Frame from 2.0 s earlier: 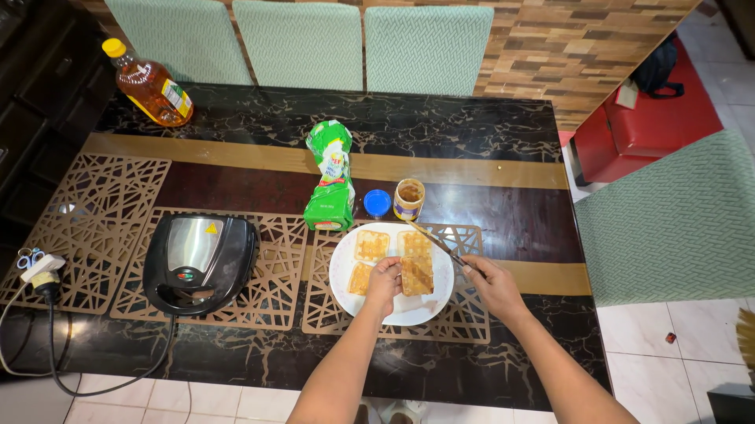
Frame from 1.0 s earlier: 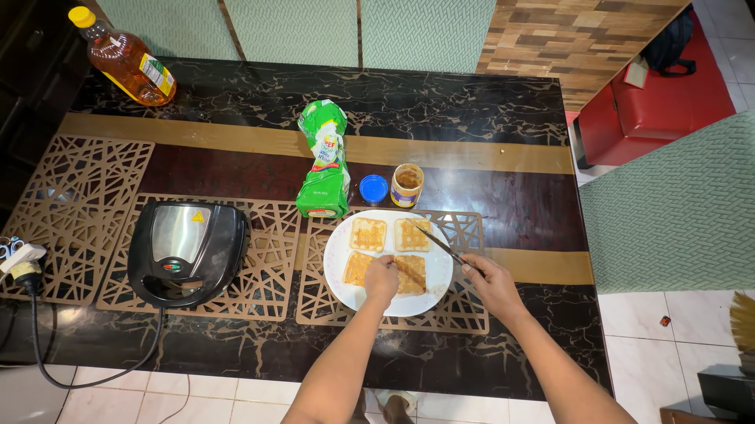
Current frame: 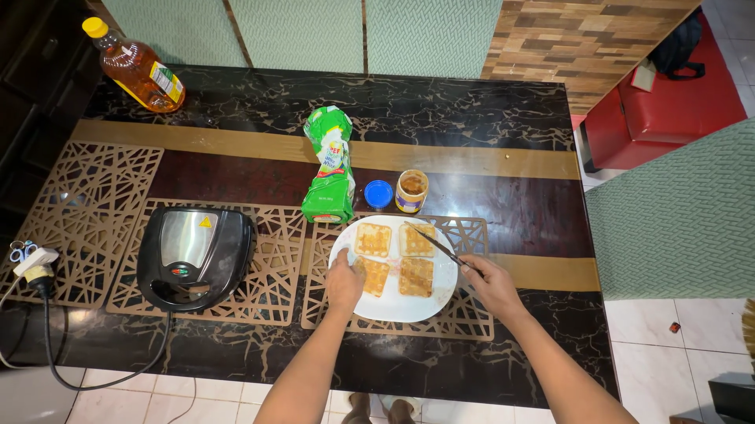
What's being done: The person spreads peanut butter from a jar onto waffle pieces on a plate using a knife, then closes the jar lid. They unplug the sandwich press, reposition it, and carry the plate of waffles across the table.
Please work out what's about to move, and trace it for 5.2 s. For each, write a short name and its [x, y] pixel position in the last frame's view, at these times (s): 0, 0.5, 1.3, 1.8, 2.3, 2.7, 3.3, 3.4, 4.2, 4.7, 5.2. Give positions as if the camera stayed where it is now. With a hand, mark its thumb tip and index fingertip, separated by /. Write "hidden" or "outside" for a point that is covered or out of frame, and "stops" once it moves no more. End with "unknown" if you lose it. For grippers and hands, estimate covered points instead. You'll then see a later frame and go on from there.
metal table knife: [444, 249] [441, 251] [442, 250] [442, 237] [447, 186] [439, 177] [422, 173] [421, 173] [424, 175] [432, 177] [433, 174]
peanut butter jar: [412, 192] [412, 192] [412, 192] [412, 192] [412, 192] [412, 192] [409, 183] [410, 182] [408, 177] [410, 174] [405, 169]
left hand: [352, 267]/[344, 250] [362, 266]/[349, 245] [369, 248]/[355, 222] [377, 226]/[370, 201] [380, 216]/[373, 190] [394, 208]/[380, 174] [401, 205]/[386, 171] [401, 205]/[386, 171] [403, 203]/[388, 171] [399, 201]/[387, 172] [397, 206]/[381, 176]
right hand: [465, 269]/[462, 260] [463, 271]/[461, 262] [464, 270]/[462, 261] [465, 258]/[464, 249] [475, 206]/[474, 196] [461, 185]/[461, 183] [441, 175]/[440, 179] [441, 175]/[440, 180] [443, 176]/[439, 179] stops

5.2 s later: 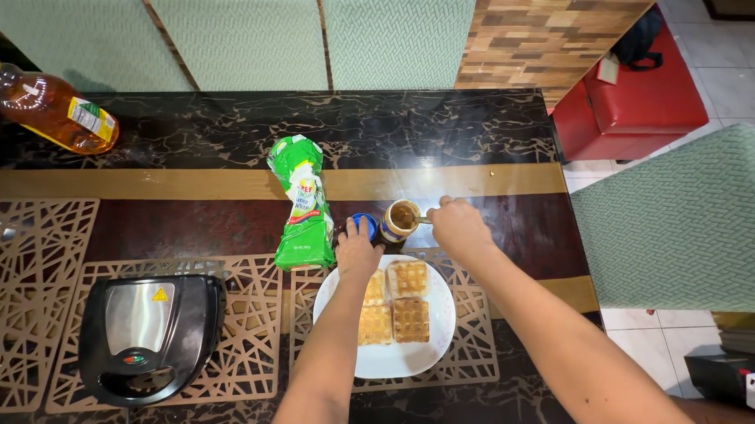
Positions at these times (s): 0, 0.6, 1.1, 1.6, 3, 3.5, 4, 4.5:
blue jar lid: [363, 226] [372, 232] [366, 228] [362, 206] [394, 220] [393, 223] stops
left hand: [383, 249]/[362, 215] [378, 250]/[365, 211] [377, 244]/[361, 209] [377, 214]/[351, 192] [408, 239]/[381, 201] [407, 242]/[380, 198] [358, 227]/[330, 204] [334, 251]/[310, 216]
right hand: [443, 223]/[432, 218] [436, 229]/[418, 223] [436, 238]/[421, 202] [440, 233]/[434, 218] [435, 230]/[419, 209] [436, 234]/[423, 214] [428, 237]/[421, 212] [430, 240]/[422, 216]

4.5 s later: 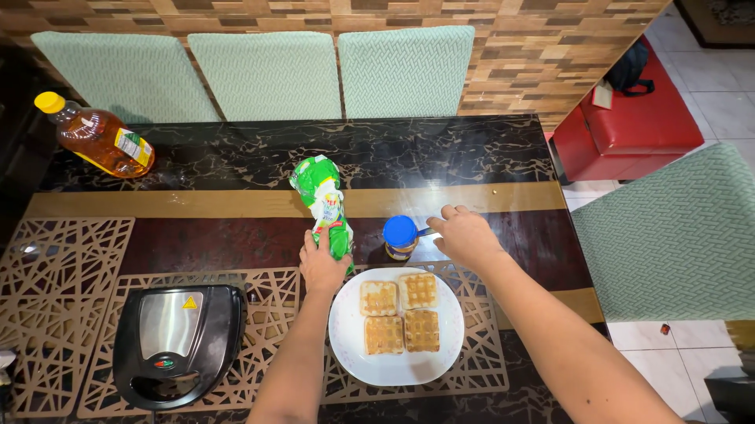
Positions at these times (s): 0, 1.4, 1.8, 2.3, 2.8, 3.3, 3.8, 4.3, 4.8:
left hand: [348, 259]/[325, 227] [356, 324]/[353, 316] [362, 330]/[360, 323] [366, 330]/[363, 325] [366, 336]/[363, 336] [360, 335]/[360, 335] [357, 295]/[352, 283] [359, 292]/[358, 286] [356, 295]/[358, 287]
right hand: [439, 243]/[430, 221] [443, 317]/[443, 309] [441, 326]/[441, 314] [444, 329]/[443, 319] [447, 324]/[443, 314] [442, 324]/[440, 317] [444, 289]/[440, 268] [441, 285]/[437, 271] [436, 298]/[432, 279]

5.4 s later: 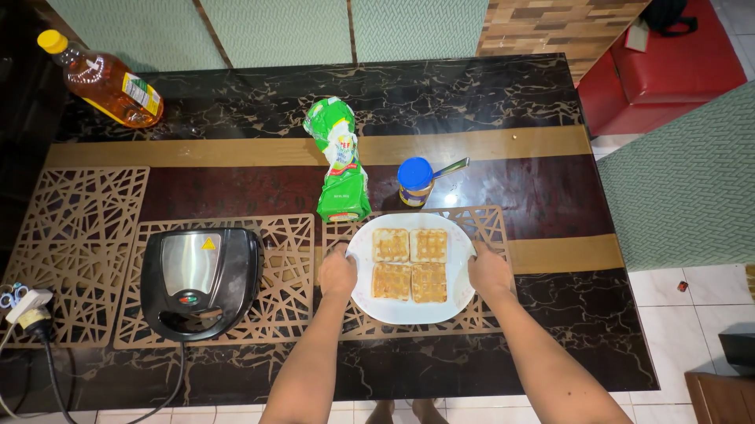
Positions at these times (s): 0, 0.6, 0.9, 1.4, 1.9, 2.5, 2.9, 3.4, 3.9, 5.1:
left hand: [350, 256]/[346, 251] [344, 259]/[343, 253] [345, 260]/[343, 254] [348, 258]/[350, 251] [385, 267]/[381, 256] [404, 281]/[384, 231] [410, 278]/[390, 223] [420, 282]/[398, 223] [433, 292]/[407, 233] [355, 304]/[330, 243]
right hand: [472, 257]/[474, 243] [471, 258]/[470, 242] [470, 258]/[470, 243] [467, 261]/[471, 245] [453, 257]/[460, 260] [428, 263]/[451, 232] [424, 264]/[448, 228] [428, 270]/[452, 230] [434, 277]/[452, 233] [363, 287]/[384, 242]

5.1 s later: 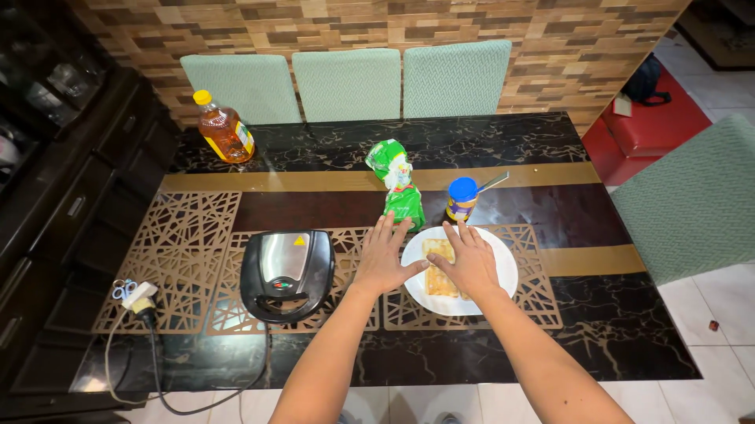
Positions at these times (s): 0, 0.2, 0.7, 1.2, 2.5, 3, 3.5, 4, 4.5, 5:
left hand: [428, 266]/[407, 218] [408, 267]/[390, 217] [361, 269]/[346, 219] [329, 273]/[313, 222] [298, 262]/[275, 222] [283, 267]/[256, 227] [250, 276]/[225, 236] [229, 284]/[208, 244] [188, 291]/[163, 253] [158, 300]/[132, 264]
right hand: [430, 258]/[446, 223] [412, 260]/[430, 226] [373, 260]/[393, 224] [338, 261]/[357, 226] [300, 256]/[312, 219] [285, 259]/[294, 222] [260, 265]/[275, 229] [242, 269]/[258, 232] [201, 278]/[215, 241] [169, 288]/[184, 251]

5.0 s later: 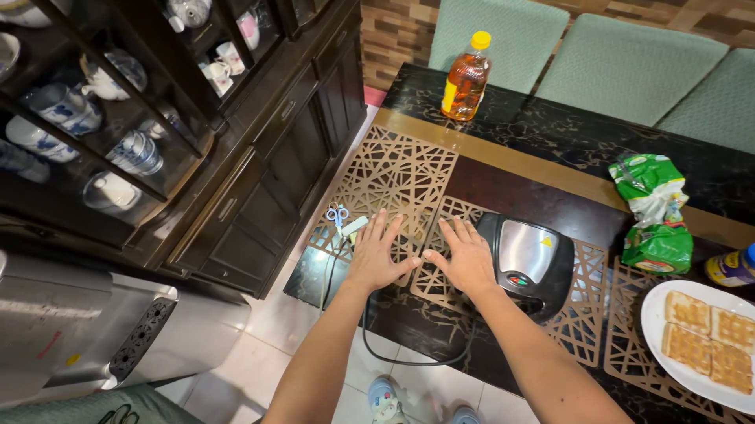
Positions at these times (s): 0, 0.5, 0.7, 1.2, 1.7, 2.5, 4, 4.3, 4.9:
left hand: [418, 262]/[400, 215] [402, 264]/[382, 216] [396, 265]/[376, 217] [398, 263]/[379, 215] [405, 264]/[387, 216] [432, 261]/[409, 214] [379, 243]/[379, 214] [366, 241]/[378, 222] [344, 253]/[371, 240]
right hand: [426, 254]/[444, 220] [406, 255]/[422, 220] [401, 255]/[417, 220] [403, 254]/[420, 219] [408, 255]/[426, 222] [435, 254]/[451, 222] [400, 260]/[424, 235] [396, 266]/[418, 245] [370, 287]/[386, 282]

